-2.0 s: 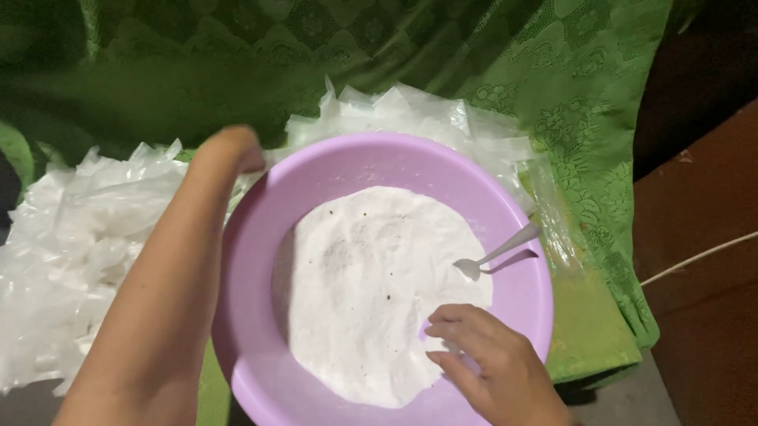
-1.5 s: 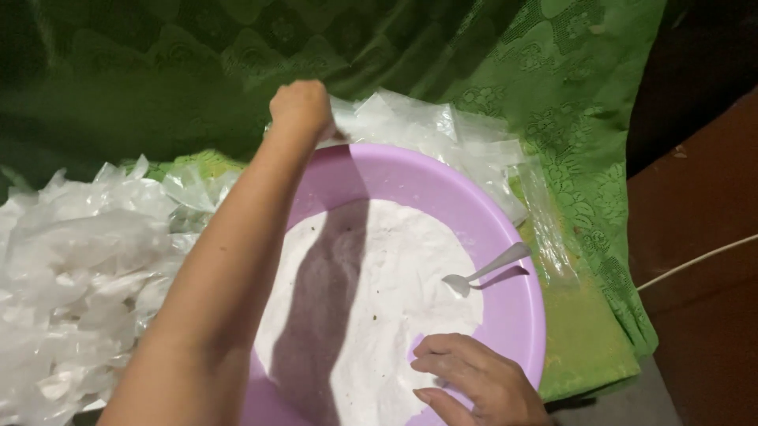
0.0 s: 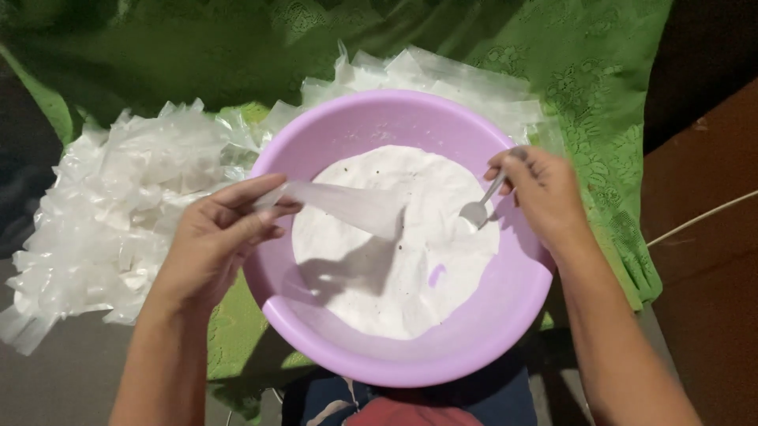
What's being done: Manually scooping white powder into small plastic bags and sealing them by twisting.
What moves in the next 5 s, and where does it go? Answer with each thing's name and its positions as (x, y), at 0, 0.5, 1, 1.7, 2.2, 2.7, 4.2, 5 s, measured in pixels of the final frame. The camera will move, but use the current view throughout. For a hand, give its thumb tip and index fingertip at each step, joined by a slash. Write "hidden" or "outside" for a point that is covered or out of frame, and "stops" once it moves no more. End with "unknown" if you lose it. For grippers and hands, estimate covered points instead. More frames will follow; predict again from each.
metal spoon: (490, 192) (449, 240) (515, 168) (567, 159) (539, 145) (536, 143) (519, 104) (413, 64)
small clear plastic bag: (340, 204) (385, 216) (337, 170) (440, 181) (425, 172) (423, 168) (415, 158) (372, 145)
left hand: (276, 223)/(281, 178) (369, 206)/(358, 194) (322, 163)/(315, 144) (417, 163)/(429, 165) (428, 149)/(419, 169) (422, 130)/(415, 142) (409, 107)/(410, 92) (334, 68)/(367, 74)
right hand: (506, 164)/(490, 170) (465, 192)/(454, 200) (577, 104)/(560, 107) (642, 120)/(626, 120) (609, 104)/(597, 103) (606, 108)/(594, 106) (594, 59)/(580, 63) (486, 38)/(467, 41)

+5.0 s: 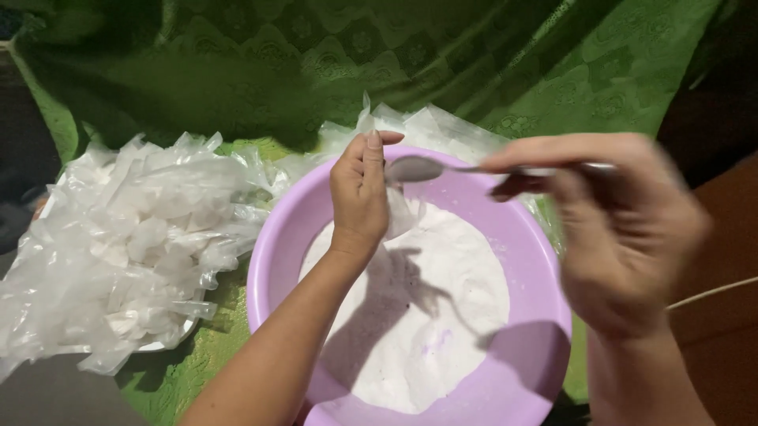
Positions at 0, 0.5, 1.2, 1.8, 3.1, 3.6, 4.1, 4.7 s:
metal spoon: (486, 170) (436, 305) (549, 208) (542, 207) (439, 306) stops
small clear plastic bag: (400, 211) (412, 215) (426, 229) (423, 223) (406, 232) (447, 170) (443, 153) (446, 184)
left hand: (374, 135)/(402, 141) (399, 145)/(421, 149) (427, 168)/(436, 168) (413, 158)/(429, 160) (371, 136)/(400, 142) (448, 203)/(452, 192) (410, 204)/(419, 206) (419, 208)/(410, 205)
right hand: (558, 154)/(535, 151) (458, 266)/(443, 275) (627, 174)/(617, 173) (622, 167)/(610, 168) (443, 252)/(441, 217) (480, 109)/(488, 116) (478, 135)/(456, 126) (487, 137)/(487, 161)

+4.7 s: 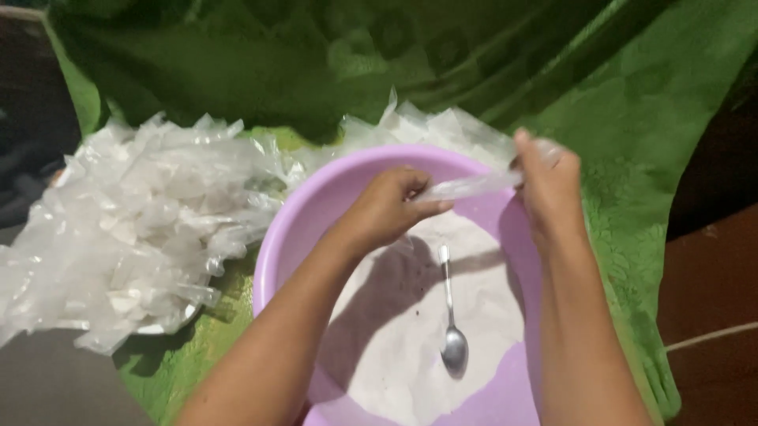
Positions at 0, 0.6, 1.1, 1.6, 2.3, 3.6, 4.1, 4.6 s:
metal spoon: (450, 311) (450, 311) (450, 311) (450, 311) (450, 311) (449, 306) (447, 267) (446, 258)
small clear plastic bag: (471, 187) (425, 193) (423, 202) (347, 126) hidden hidden hidden hidden
small clear plastic bag: hidden hidden hidden hidden hidden (334, 99) (303, 78) (367, 264)
left hand: (441, 210)/(431, 206) (417, 189)/(419, 179) (414, 185)/(424, 169) (342, 153)/(339, 133) (294, 172)/(295, 137) (305, 72)/(281, 56) (286, 31)/(273, 18) (360, 169)/(352, 151)
right hand: (518, 142)/(516, 167) (449, 182)/(449, 177) (435, 199)/(429, 188) (426, 183)/(423, 166) (433, 182)/(429, 166) (443, 246)/(445, 249) (438, 202)/(435, 211) (458, 185)/(451, 192)

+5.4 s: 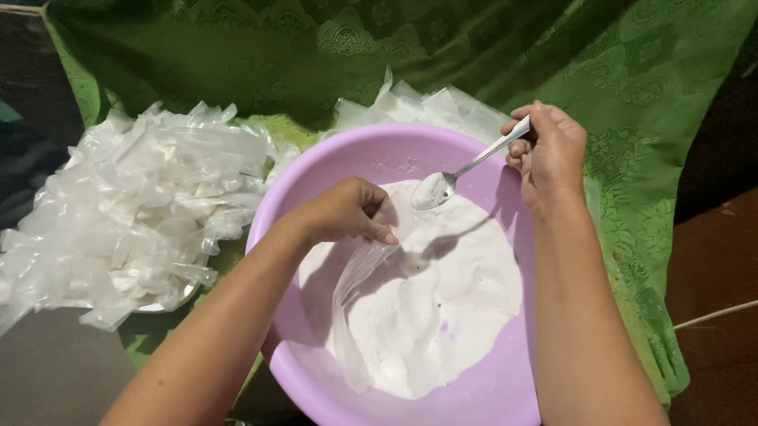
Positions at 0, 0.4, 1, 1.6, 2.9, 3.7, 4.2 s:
metal spoon: (470, 164) (433, 155) (464, 162) (438, 187) (423, 159) (445, 212) (445, 212)
small clear plastic bag: (355, 284) (366, 269) (368, 266) (357, 293) (359, 284) (366, 264) (391, 205)
left hand: (391, 245)/(388, 229) (396, 235)/(400, 214) (395, 218)/(398, 198) (365, 237)/(370, 213) (375, 229)/(387, 212) (392, 207)/(401, 191) (407, 232)/(408, 194)
right hand: (538, 106)/(519, 113) (498, 86)/(478, 104) (525, 92)/(510, 107) (485, 136)/(474, 141) (500, 89)/(480, 103) (401, 192)/(397, 184) (408, 150)/(413, 148)

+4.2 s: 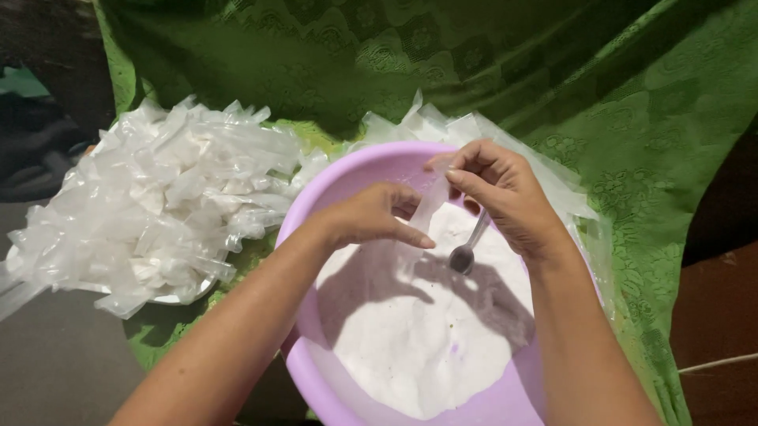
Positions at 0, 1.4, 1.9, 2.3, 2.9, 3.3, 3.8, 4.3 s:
metal spoon: (476, 234) (476, 234) (476, 234) (476, 234) (476, 234) (489, 223) stops
small clear plastic bag: (422, 222) (435, 189) (422, 175) (426, 181) (415, 161) (327, 114) hidden hidden
left hand: (434, 251)/(435, 213) (418, 194)/(415, 190) (435, 150)/(433, 147) (423, 171)/(426, 171) (411, 158)/(421, 141) (311, 127)/(316, 120) (398, 117)/(385, 111) (411, 105)/(408, 106)
right hand: (448, 171)/(453, 170) (453, 205)/(450, 187) (435, 218)/(427, 222) (439, 200)/(440, 210) (476, 169)/(478, 164) (505, 181)/(505, 173) (507, 192)/(503, 185) (488, 177)/(488, 167)

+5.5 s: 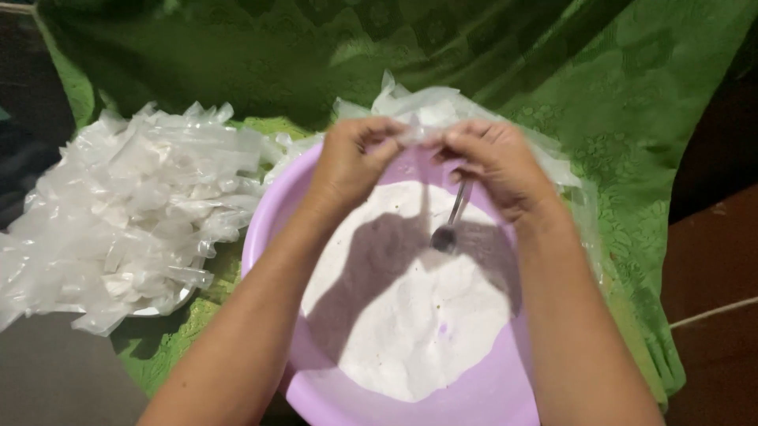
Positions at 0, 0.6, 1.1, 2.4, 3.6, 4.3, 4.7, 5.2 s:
metal spoon: (457, 206) (453, 211) (420, 246) (493, 136) (470, 165) (412, 277) stops
small clear plastic bag: (415, 160) (354, 232) (371, 218) (356, 217) (360, 217) (395, 190) (414, 187) (422, 142)
left hand: (410, 147)/(416, 131) (391, 183)/(392, 194) (398, 177)/(387, 169) (389, 152)/(385, 172) (396, 186)/(400, 174) (408, 211)/(408, 182) (431, 226)/(431, 204) (384, 172)/(376, 166)
right hand: (446, 141)/(444, 142) (462, 169)/(471, 161) (410, 216)/(412, 221) (549, 98)/(540, 98) (500, 110)/(491, 110) (417, 158)/(420, 154) (445, 126)/(450, 130) (488, 104)/(492, 104)

